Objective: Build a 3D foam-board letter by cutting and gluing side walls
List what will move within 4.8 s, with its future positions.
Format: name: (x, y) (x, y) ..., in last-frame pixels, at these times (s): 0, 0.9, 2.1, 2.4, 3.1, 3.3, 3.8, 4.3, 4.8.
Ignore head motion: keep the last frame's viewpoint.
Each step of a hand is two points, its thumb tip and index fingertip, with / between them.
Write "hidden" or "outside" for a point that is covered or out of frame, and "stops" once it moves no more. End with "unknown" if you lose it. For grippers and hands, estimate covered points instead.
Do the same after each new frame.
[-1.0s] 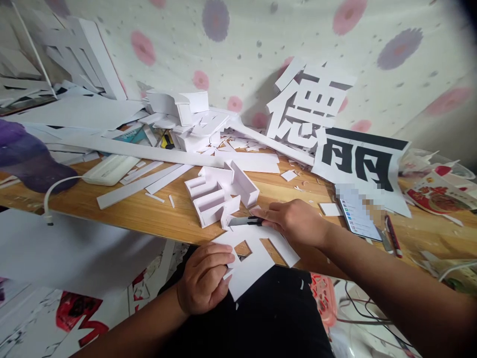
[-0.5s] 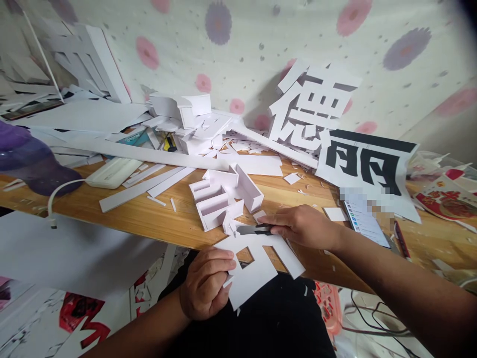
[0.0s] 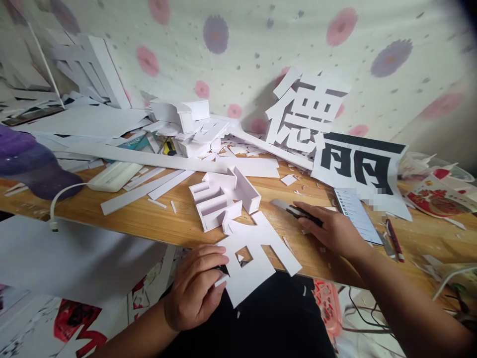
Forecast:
black utility knife: (300, 213) (258, 225) (256, 224) (254, 224) (258, 226) (261, 227) (297, 210) (320, 225) (320, 225)
small white foam wall piece: (221, 280) (225, 270) (224, 272) (224, 272) (223, 272) (224, 272) (221, 278) (217, 280) (210, 290)
left hand: (219, 279)/(225, 281) (224, 272)/(228, 273) (223, 272)/(229, 273) (223, 271)/(229, 272) (222, 272)/(229, 272) (223, 273)/(230, 273) (218, 276)/(226, 278) (212, 282)/(218, 287) (208, 290)/(212, 295)
right hand: (301, 219)/(293, 202) (269, 229)/(257, 215) (267, 227)/(255, 214) (267, 227)/(253, 215) (269, 229)/(255, 218) (269, 231)/(255, 220) (300, 218)/(293, 202) (243, 241)/(234, 237) (246, 255)/(244, 261)

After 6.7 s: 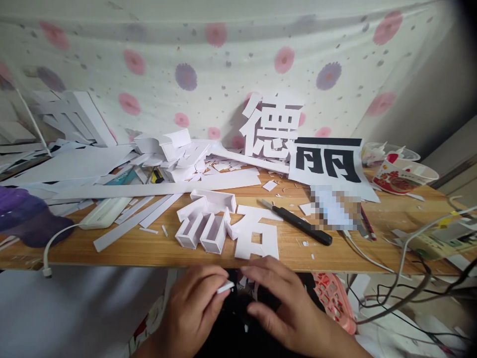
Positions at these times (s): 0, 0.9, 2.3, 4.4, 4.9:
small white foam wall piece: (225, 287) (235, 229) (237, 229) (232, 231) (232, 231)
left hand: (218, 285)/(224, 282) (223, 239)/(234, 225) (223, 241)/(235, 225) (224, 238)/(232, 212) (224, 235)/(233, 212)
right hand: (254, 298)/(243, 271) (242, 224)/(241, 227) (241, 226)/(235, 227) unknown

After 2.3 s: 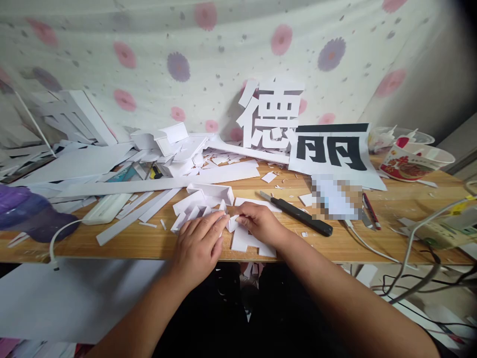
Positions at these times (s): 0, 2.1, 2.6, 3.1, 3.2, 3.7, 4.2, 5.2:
blue hot glue gun: hidden hidden outside outside (362, 261) (299, 255) (258, 252) (257, 253)
left hand: (218, 234)/(229, 217) (219, 231)/(226, 204) (219, 228)/(226, 205) (217, 231)/(225, 208) (218, 231)/(226, 211) stops

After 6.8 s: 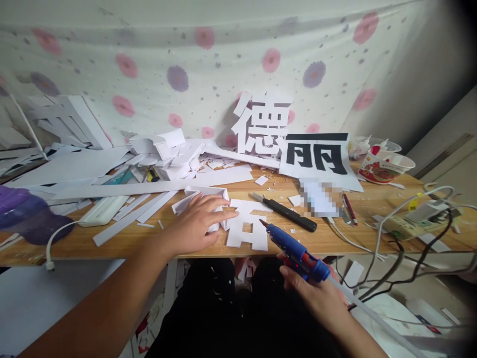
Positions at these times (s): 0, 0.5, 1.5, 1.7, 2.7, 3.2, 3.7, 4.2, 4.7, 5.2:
blue hot glue gun: (298, 255) (300, 256) (248, 196) stops
left hand: (214, 229)/(237, 216) (217, 220)/(235, 213) (216, 214)/(222, 215) stops
right hand: (281, 266)/(278, 260) (284, 268)/(281, 262) (231, 210)/(237, 205) (230, 211)/(236, 206) stops

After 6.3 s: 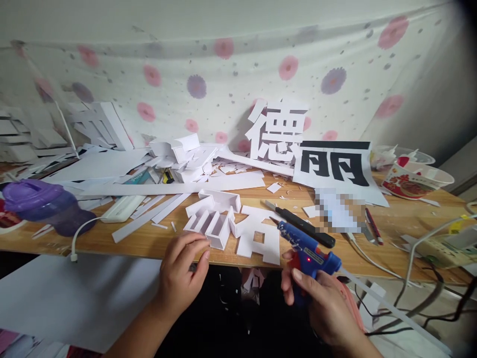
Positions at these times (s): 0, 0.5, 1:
blue hot glue gun: (308, 254) outside (458, 308)
right hand: (295, 270)/(285, 262) outside (425, 325)/(409, 313)

